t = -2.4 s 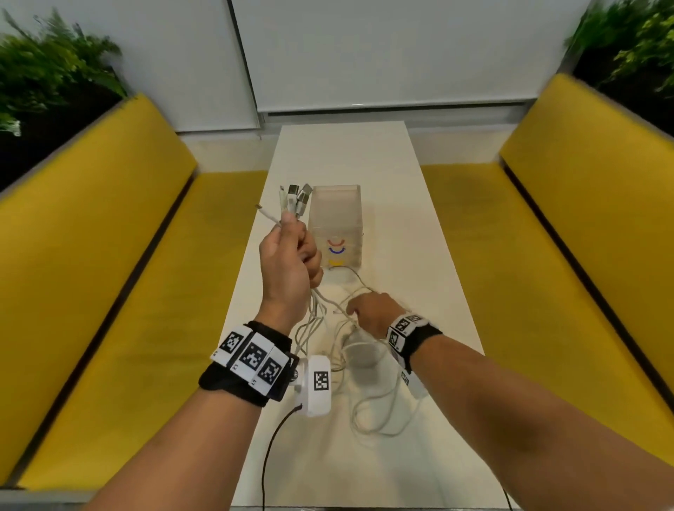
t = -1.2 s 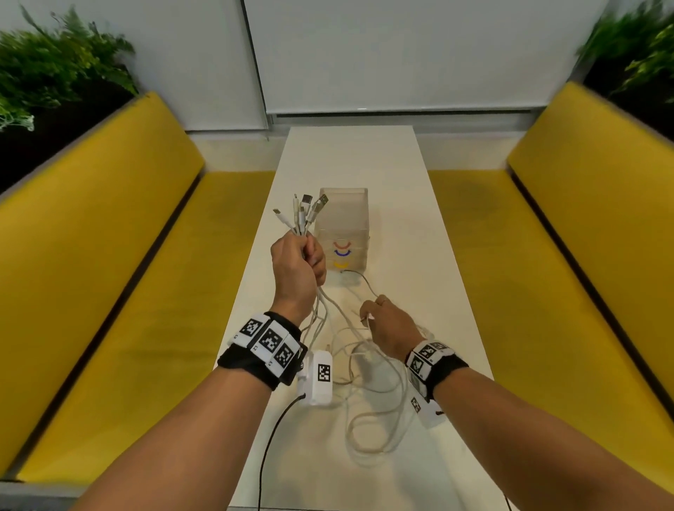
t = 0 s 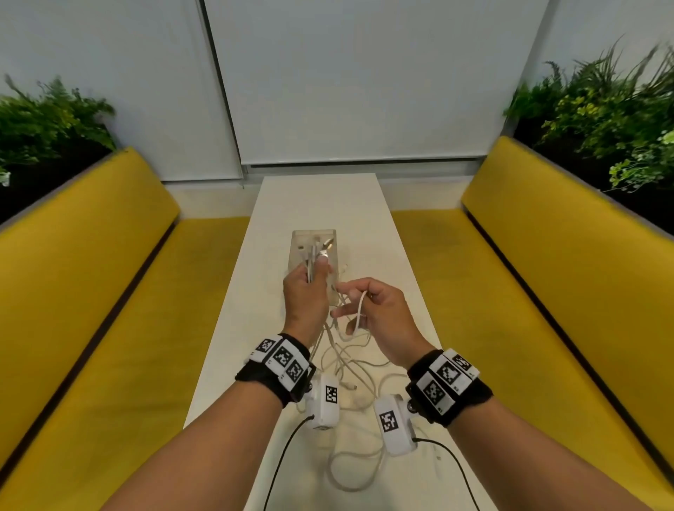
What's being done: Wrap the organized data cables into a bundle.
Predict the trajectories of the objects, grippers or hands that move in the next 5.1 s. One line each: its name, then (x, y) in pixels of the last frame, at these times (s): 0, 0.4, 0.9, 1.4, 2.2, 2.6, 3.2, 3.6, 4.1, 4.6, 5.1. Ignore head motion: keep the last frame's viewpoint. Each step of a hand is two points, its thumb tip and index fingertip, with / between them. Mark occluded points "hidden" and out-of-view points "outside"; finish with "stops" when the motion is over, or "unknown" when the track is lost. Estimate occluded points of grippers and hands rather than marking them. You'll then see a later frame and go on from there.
bundle of white data cables: (324, 311) (303, 309) (324, 303) (324, 288) (329, 302) (316, 306) (324, 318) (337, 311) (335, 326) (325, 292) (324, 293)
left hand: (321, 258)/(333, 273) (275, 239)/(292, 257) (327, 245)/(335, 264) (311, 220)/(322, 236) (315, 247)/(329, 268) (277, 240)/(289, 258) (344, 262)/(345, 271) (354, 286)/(353, 316) (356, 312)/(348, 331) (323, 290)/(319, 308) (353, 268)/(346, 274)
right hand: (350, 291)/(341, 293) (402, 384)/(390, 378) (330, 305)/(329, 314) (348, 284)/(356, 311) (319, 316)/(331, 341) (343, 352)/(371, 367) (336, 329)/(364, 345) (349, 319)/(355, 328) (348, 306)/(378, 315) (369, 284)/(387, 304) (334, 300)/(327, 319)

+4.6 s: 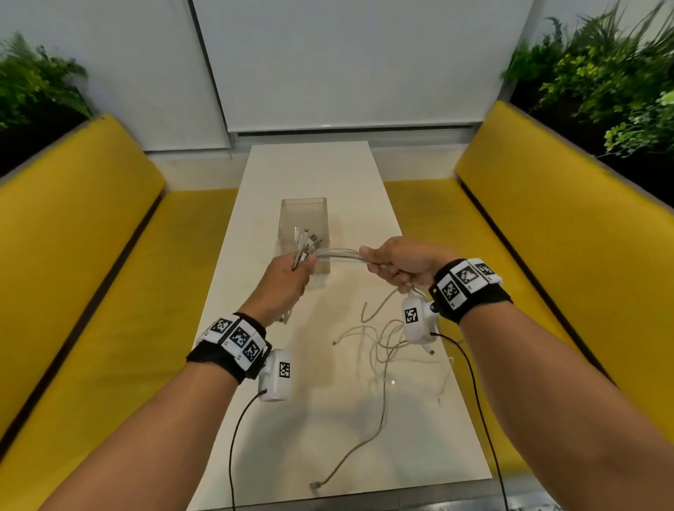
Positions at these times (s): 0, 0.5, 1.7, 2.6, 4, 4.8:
bundle of white data cables: (314, 256) (312, 257) (288, 301) (322, 296) (304, 272) (285, 269)
left hand: (312, 254)/(308, 273) (341, 231)/(336, 239) (285, 231)/(280, 260) (348, 289)/(341, 297) (321, 249)/(326, 262) (298, 232)/(293, 253)
right hand: (358, 248)/(377, 267) (323, 264)/(316, 282) (338, 336)/(361, 352) (339, 284)/(355, 289) (322, 298)/(316, 275) (330, 342)/(337, 349)

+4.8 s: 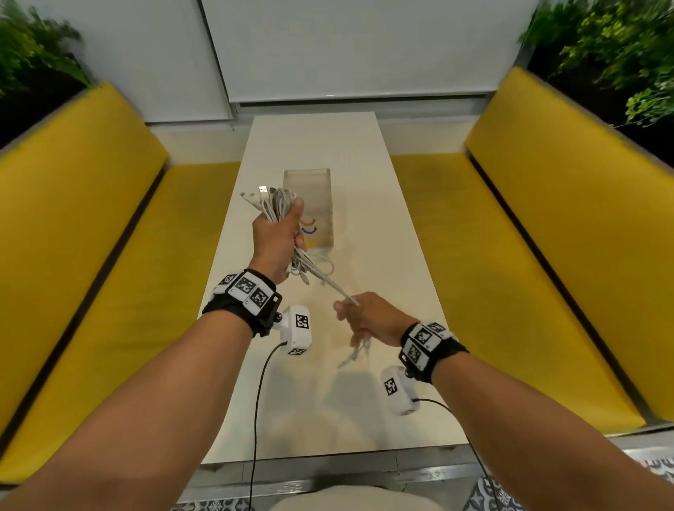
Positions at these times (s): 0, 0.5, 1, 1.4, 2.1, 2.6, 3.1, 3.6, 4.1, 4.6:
bundle of white data cables: (286, 237) (290, 240) (325, 269) (324, 274) (312, 255) (320, 249) (311, 247) (312, 248) (317, 250) (323, 258)
left hand: (300, 200)/(295, 221) (315, 209)/(302, 218) (348, 240)/(336, 263) (343, 276)/(343, 273) (325, 235)/(322, 244) (340, 224)/(339, 228) (324, 223)/(327, 231) (332, 226)/(329, 238) (343, 237)/(336, 243) (339, 230)/(342, 243)
right hand: (332, 310)/(339, 317) (363, 268)/(365, 291) (341, 255)/(349, 268) (326, 258)/(353, 272) (356, 235)/(348, 244) (336, 242)/(314, 231) (328, 271)/(311, 226) (324, 249)/(311, 252) (313, 275)/(323, 287) (319, 290)/(318, 296)

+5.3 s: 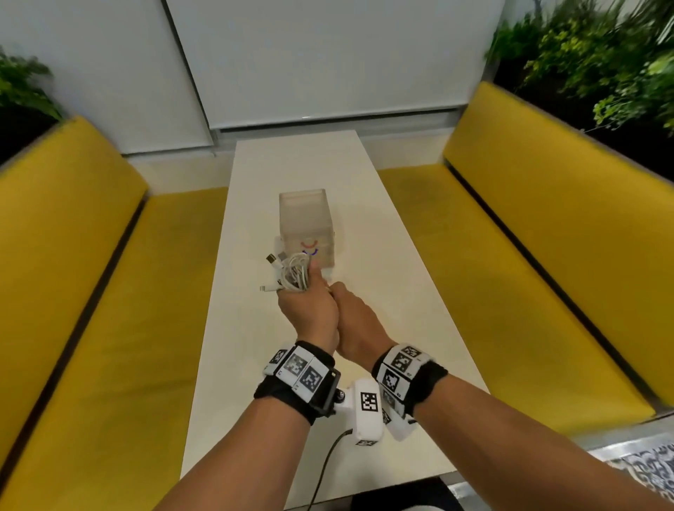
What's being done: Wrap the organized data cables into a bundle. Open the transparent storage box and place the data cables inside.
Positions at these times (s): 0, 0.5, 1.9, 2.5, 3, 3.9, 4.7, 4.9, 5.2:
bundle of white data cables: (298, 277) (260, 235) (255, 227) (282, 215) (322, 233) (322, 238) (323, 242) stops
left hand: (312, 260)/(307, 266) (264, 204)/(263, 217) (261, 204)/(257, 211) (288, 197)/(276, 200) (335, 241)/(318, 224) (319, 241)/(316, 225) (313, 242)/(315, 241) (310, 245)/(311, 244) (310, 246)/(310, 247)
right hand: (320, 320)/(327, 302) (327, 249)/(321, 253) (306, 246)/(302, 249) (312, 272)/(310, 284) (316, 276)/(312, 283) (318, 280)/(316, 289) (315, 279)/(311, 288) stops

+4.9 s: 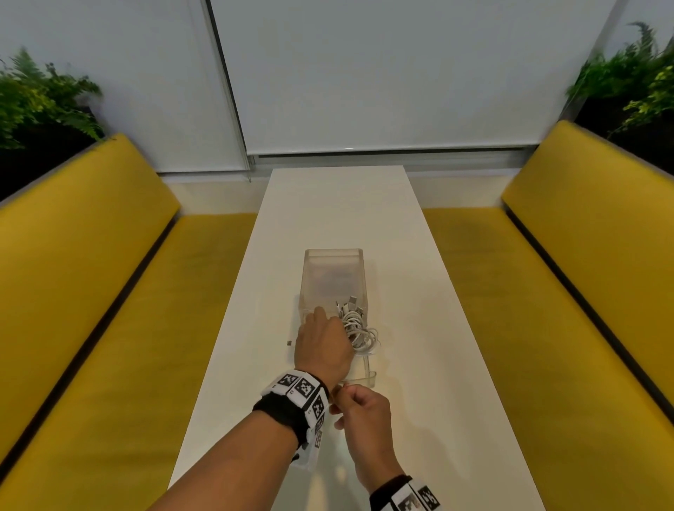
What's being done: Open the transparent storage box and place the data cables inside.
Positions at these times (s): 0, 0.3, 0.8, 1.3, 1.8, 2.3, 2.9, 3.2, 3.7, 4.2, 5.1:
bundle of white data cables: (353, 331) (352, 332) (352, 336) (346, 343) (354, 333) (356, 334) (356, 331) (360, 336) (356, 331) (358, 335) (349, 323)
left hand: (335, 334)/(337, 329) (335, 335)/(335, 333) (345, 341)/(348, 336) (353, 353)/(344, 336) (337, 326)/(335, 338) (337, 345)/(350, 319) (364, 326)/(350, 334) (358, 329)/(357, 295) (360, 327)/(348, 325) (368, 343)/(365, 311) (354, 330)/(350, 334)
right hand: (335, 392)/(329, 409) (331, 388)/(325, 410) (336, 388)/(329, 403) (339, 387)/(332, 401) (337, 391)/(333, 410) (344, 392)/(345, 412) (343, 398)/(345, 414) (336, 399)/(340, 416) (343, 398)/(341, 410) (344, 400)/(343, 413) (347, 397)/(338, 407)

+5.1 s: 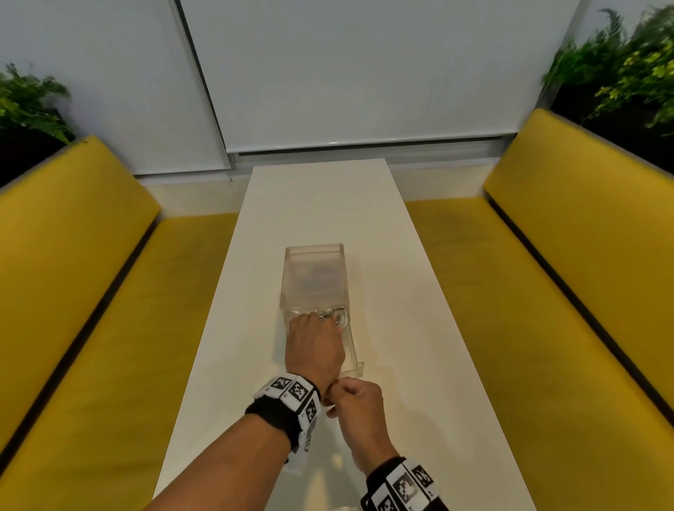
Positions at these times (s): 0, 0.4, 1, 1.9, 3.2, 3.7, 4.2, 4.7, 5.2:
bundle of white data cables: (331, 319) (327, 317) (324, 323) (328, 324) (328, 324) (329, 316) (319, 298) (316, 319) (314, 318)
left hand: (335, 326)/(332, 329) (333, 316)/(334, 327) (322, 323)/(319, 323) (310, 330)/(318, 333) (315, 355)/(322, 336) (319, 333)/(323, 333) (327, 329)/(337, 315) (322, 366)/(324, 347) (296, 341)/(299, 330)
right hand: (329, 393)/(321, 403) (327, 393)/(320, 404) (312, 375)/(307, 391) (318, 378)/(308, 384) (321, 369)/(313, 380) (325, 383)/(316, 387) (330, 369)/(315, 370) (326, 355)/(324, 370) (317, 340)/(312, 346)

